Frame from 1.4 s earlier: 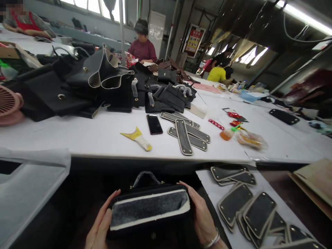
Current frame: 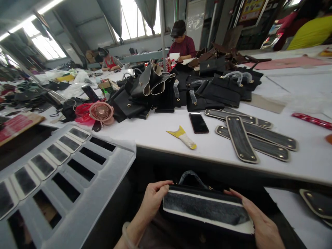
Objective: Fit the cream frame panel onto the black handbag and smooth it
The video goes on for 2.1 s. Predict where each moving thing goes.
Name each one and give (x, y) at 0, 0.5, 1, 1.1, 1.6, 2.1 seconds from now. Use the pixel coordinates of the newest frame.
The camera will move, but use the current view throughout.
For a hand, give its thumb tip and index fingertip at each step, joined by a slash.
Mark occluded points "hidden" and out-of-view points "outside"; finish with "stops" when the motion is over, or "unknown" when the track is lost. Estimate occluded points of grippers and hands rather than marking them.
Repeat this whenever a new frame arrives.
left hand: (169, 183)/(173, 183) (159, 189)/(165, 177) (169, 208)/(163, 182) (168, 208)/(163, 182) (162, 209)/(162, 186) (165, 207)/(162, 185)

